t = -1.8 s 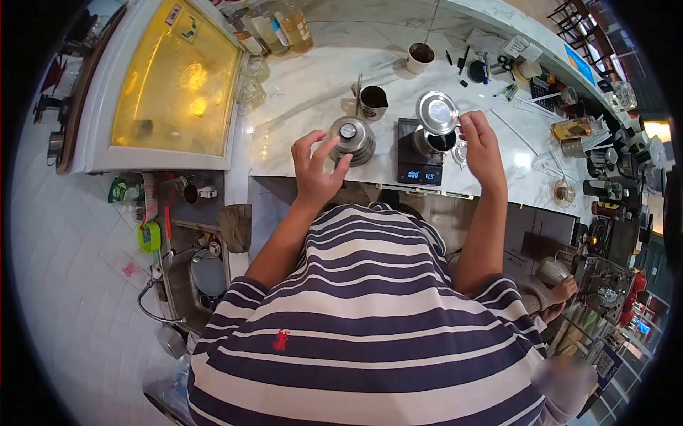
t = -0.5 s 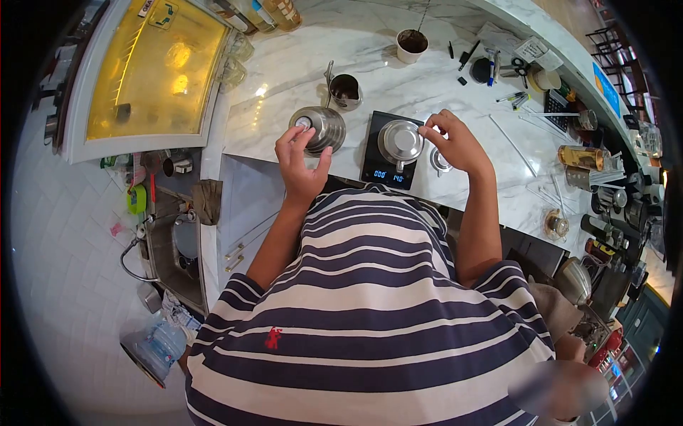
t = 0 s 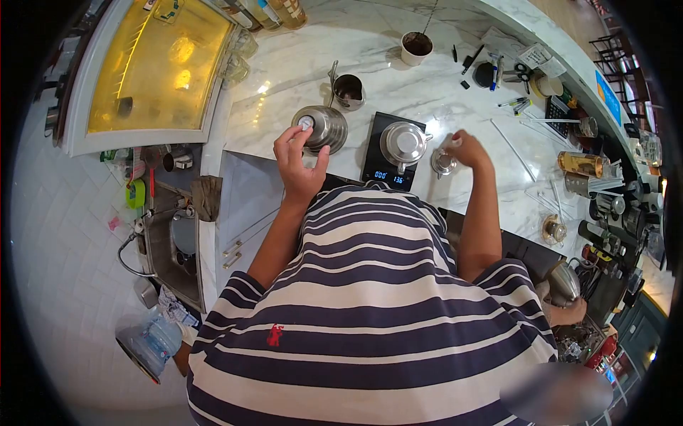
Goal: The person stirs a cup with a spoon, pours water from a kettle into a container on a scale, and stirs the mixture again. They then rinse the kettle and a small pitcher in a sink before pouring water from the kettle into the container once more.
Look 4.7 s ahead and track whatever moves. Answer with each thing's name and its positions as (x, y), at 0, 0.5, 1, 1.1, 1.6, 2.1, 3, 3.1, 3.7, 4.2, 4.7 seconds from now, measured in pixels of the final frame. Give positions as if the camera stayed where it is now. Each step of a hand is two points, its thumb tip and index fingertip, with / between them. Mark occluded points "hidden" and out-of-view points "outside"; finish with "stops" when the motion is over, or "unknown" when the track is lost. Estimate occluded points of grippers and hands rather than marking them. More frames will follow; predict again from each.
steel gooseneck kettle: (320, 129) (320, 129) (317, 129) (317, 129) (314, 128) (308, 128) (305, 121) stops
steel coffee filter lid: (406, 142) (406, 142) (406, 142) (406, 142) (406, 142) (406, 142) (406, 142) (406, 142) (402, 139) (396, 83) (387, 90)
small round steel saucer: (444, 161) (441, 127) (415, 93) (409, 91) (381, 89) (383, 89) (387, 90) (387, 90) (387, 90) (387, 90) hidden
small steel pitcher: (348, 92) (348, 92) (348, 92) (348, 92) (348, 92) (346, 87) (355, 42) stops
left hand: (325, 148)/(309, 128) (309, 159)/(287, 146) (306, 161)/(296, 160) (305, 161)/(296, 160) (298, 156)/(290, 159) (292, 157)/(285, 157) (293, 158)/(268, 144) (313, 164)/(290, 147) (327, 167)/(310, 151) (301, 178)/(282, 167) (294, 179)/(275, 170)
right hand: (442, 147)/(455, 136) (434, 141)/(447, 115) (417, 108)/(416, 80) (412, 107)/(410, 80) (384, 97)/(375, 74) (352, 100)/(343, 72) (411, 107)/(423, 114) (418, 124)/(427, 132) (425, 132)/(427, 138) (410, 83)/(410, 92) (401, 91)/(408, 96)

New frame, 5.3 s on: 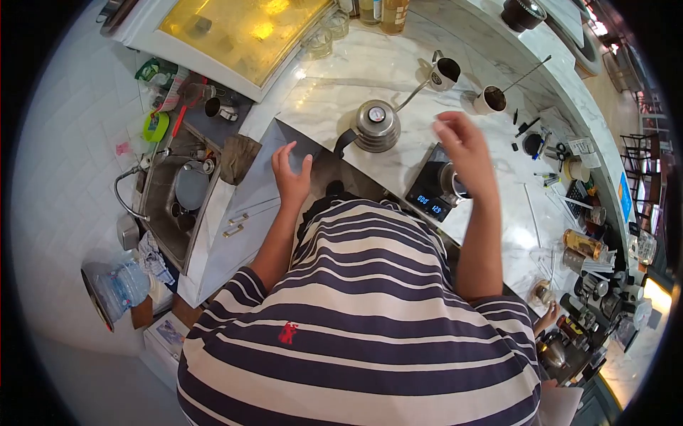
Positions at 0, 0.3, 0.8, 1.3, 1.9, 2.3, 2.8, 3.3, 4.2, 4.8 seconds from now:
steel gooseneck kettle: (376, 125) (374, 124) (375, 126) (377, 128) (377, 128) (377, 128) (377, 128) (377, 128) (376, 128) (365, 150)
black digital scale: (433, 186) (433, 186) (433, 186) (433, 186) (434, 185) (431, 178) (426, 157) (426, 154) stops
cup with steel coffee filter: (455, 182) (455, 182) (455, 182) (455, 182) (457, 178) (449, 167) (440, 140) (440, 137) (447, 135) (447, 135)
left hand: (309, 158)/(295, 144) (290, 158)/(279, 141) (284, 151)/(279, 132) (357, 175)/(367, 156) (404, 208)/(425, 163) (407, 197)/(422, 156) (408, 182)/(413, 143) (398, 189)/(403, 157) (295, 161)/(289, 146) (305, 163)/(300, 148)
right hand: (434, 124)/(436, 122) (348, 145)/(346, 158) (345, 141)/(340, 144) (436, 211)/(441, 212) (452, 186)/(463, 177) (450, 185)/(459, 167) (448, 163)/(453, 144) (455, 162)/(458, 144) (357, 142)/(345, 150) (381, 172)/(384, 191)

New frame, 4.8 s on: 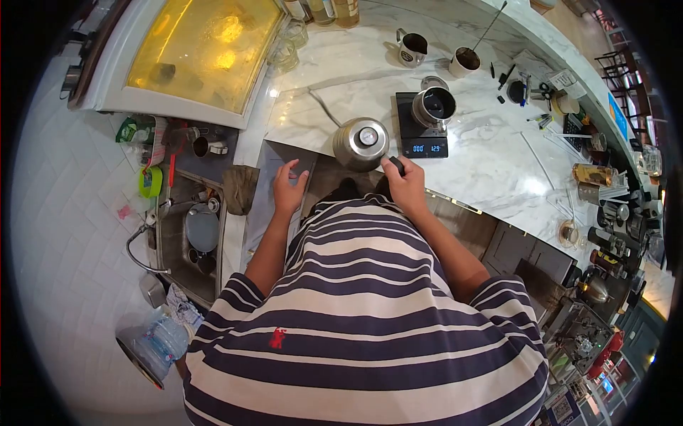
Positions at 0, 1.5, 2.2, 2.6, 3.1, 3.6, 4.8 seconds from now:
steel gooseneck kettle: (361, 144) (509, 157) (510, 150) stops
left hand: (306, 174)/(297, 161) (369, 132)/(358, 113) stops
right hand: (382, 160)/(391, 178) (545, 166)/(549, 188) unknown

